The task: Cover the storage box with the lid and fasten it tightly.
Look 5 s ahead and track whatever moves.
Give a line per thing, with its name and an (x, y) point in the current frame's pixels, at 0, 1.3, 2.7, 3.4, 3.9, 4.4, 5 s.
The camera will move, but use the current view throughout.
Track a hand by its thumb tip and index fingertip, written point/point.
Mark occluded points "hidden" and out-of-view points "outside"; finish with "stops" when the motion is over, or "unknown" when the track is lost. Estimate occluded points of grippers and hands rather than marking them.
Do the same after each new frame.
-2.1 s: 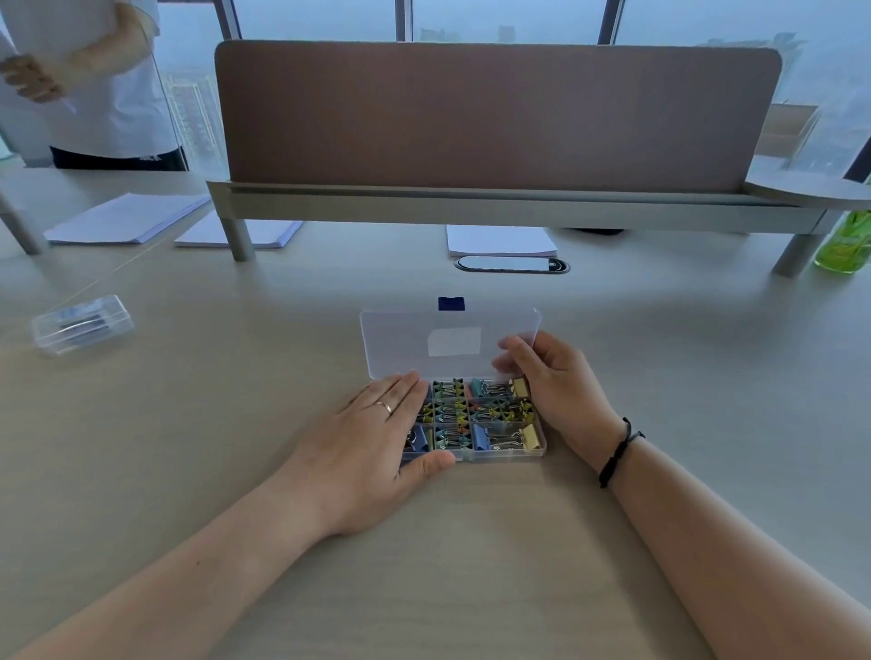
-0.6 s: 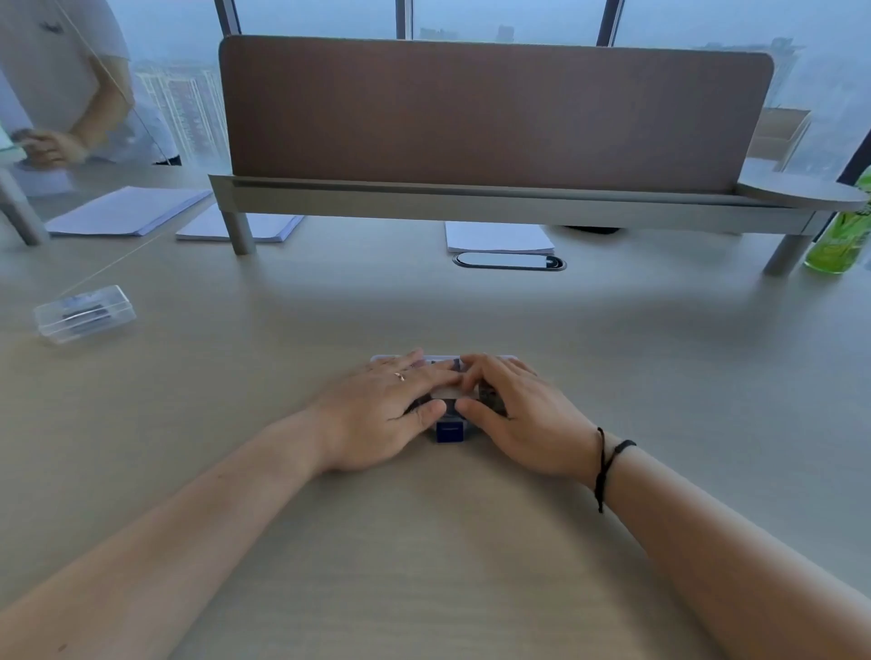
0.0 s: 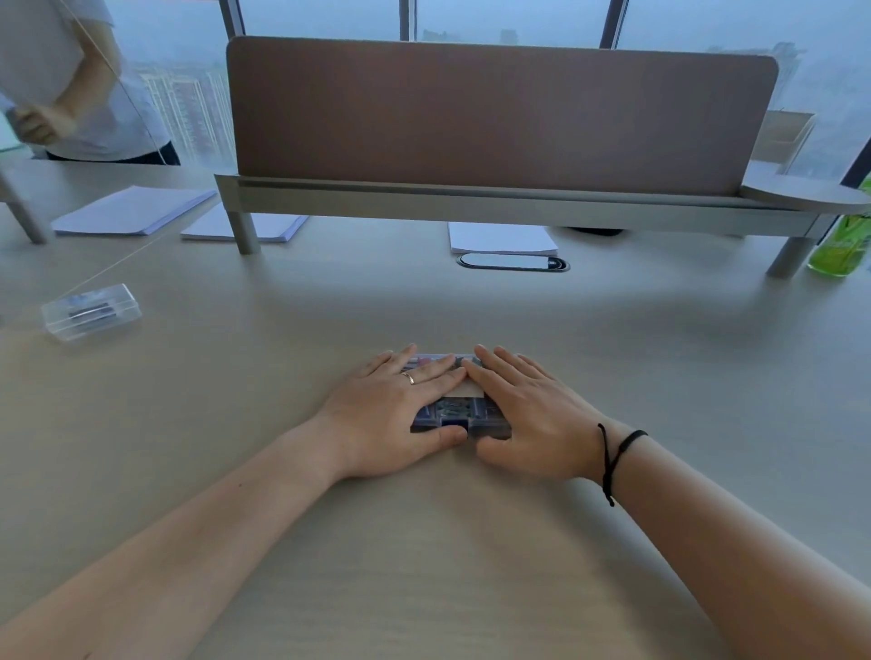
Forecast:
left hand: (465, 426)/(469, 355) (461, 395)/(465, 371) (461, 410)/(464, 394) (467, 426)/(471, 380) (464, 428)/(467, 374) (455, 435)/(464, 376) (450, 439)/(454, 438)
right hand: (475, 439)/(463, 352) (478, 402)/(486, 378) (471, 411)/(474, 388) (474, 427)/(469, 405) (464, 434)/(460, 391) (464, 442)/(461, 395) (464, 442)/(471, 406)

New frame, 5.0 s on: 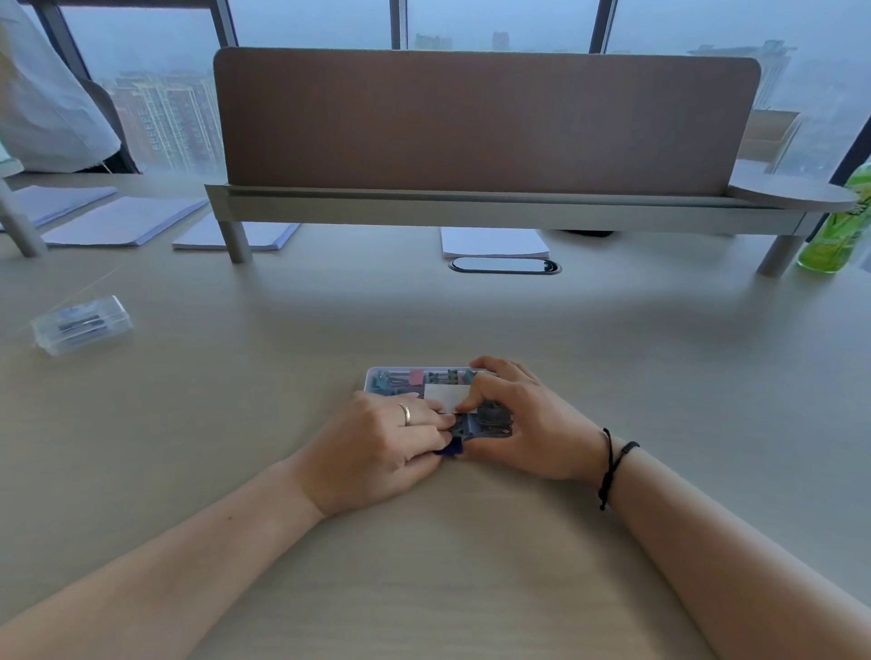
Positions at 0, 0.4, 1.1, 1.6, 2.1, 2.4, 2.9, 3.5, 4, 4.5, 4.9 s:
left hand: (441, 446)/(445, 444) (452, 452)/(442, 451) (452, 446)/(450, 373) (454, 457)/(460, 382) (454, 454)/(469, 382) (445, 413)/(459, 378) (454, 409)/(459, 392) (459, 419)/(452, 413) (433, 429)/(445, 415) (424, 438)/(432, 371) (423, 444)/(431, 381)
right hand: (455, 448)/(462, 413) (459, 454)/(461, 414) (461, 454)/(460, 405) (460, 455)/(450, 394) (461, 435)/(461, 390) (460, 422)/(460, 384) (468, 410)/(459, 382) (462, 436)/(456, 392) (467, 431)/(462, 401) (460, 425)/(466, 401) (446, 436)/(467, 397)

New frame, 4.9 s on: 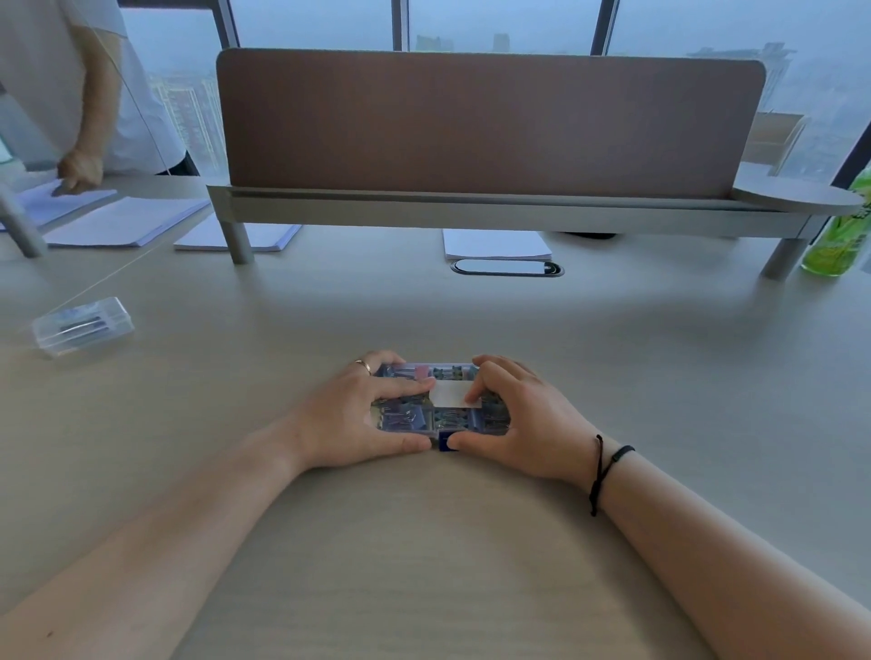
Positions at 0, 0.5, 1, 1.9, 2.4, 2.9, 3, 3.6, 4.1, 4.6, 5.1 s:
left hand: (427, 448)/(434, 384) (431, 440)/(438, 379) (434, 444)/(440, 381) (434, 437)/(434, 373) (435, 440)/(433, 368) (460, 423)/(448, 366) (461, 421)/(452, 367) (460, 422)/(439, 403) (454, 438)/(449, 379) (455, 428)/(454, 387) (454, 439)/(454, 396)
right hand: (450, 440)/(470, 401) (440, 449)/(448, 390) (446, 453)/(441, 382) (452, 443)/(453, 397) (458, 419)/(475, 431) (461, 409)/(466, 414) (461, 407)/(466, 412) (464, 415)/(471, 421) (463, 440)/(476, 447) (461, 439)/(466, 426) (459, 439)/(455, 416)

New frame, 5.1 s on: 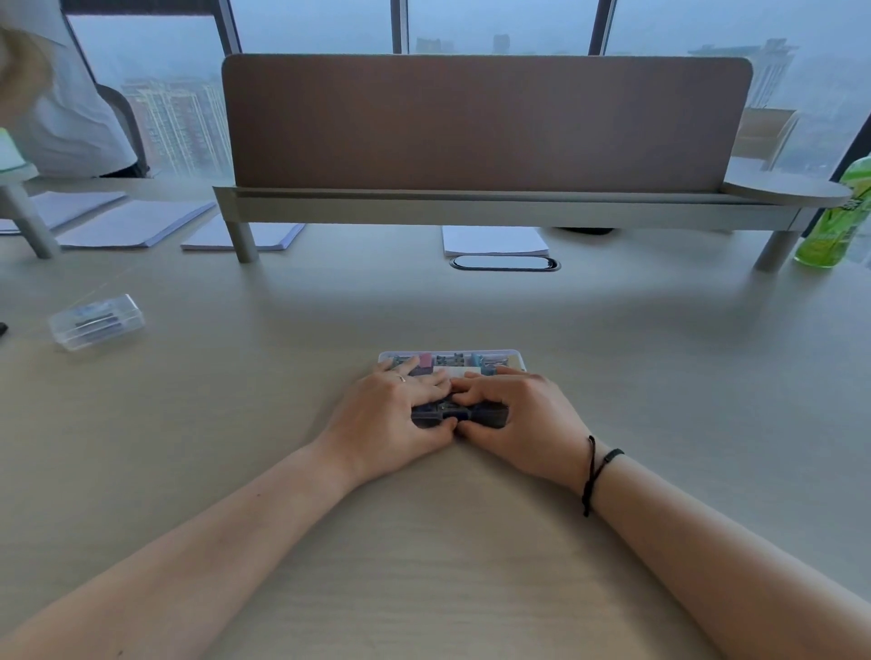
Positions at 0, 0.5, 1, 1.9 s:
left hand: (452, 423)/(452, 383) (461, 423)/(446, 384) (459, 429)/(446, 369) (451, 426)/(446, 367)
right hand: (456, 422)/(453, 401) (459, 421)/(459, 365) (462, 427)/(458, 363) (454, 431)/(459, 370)

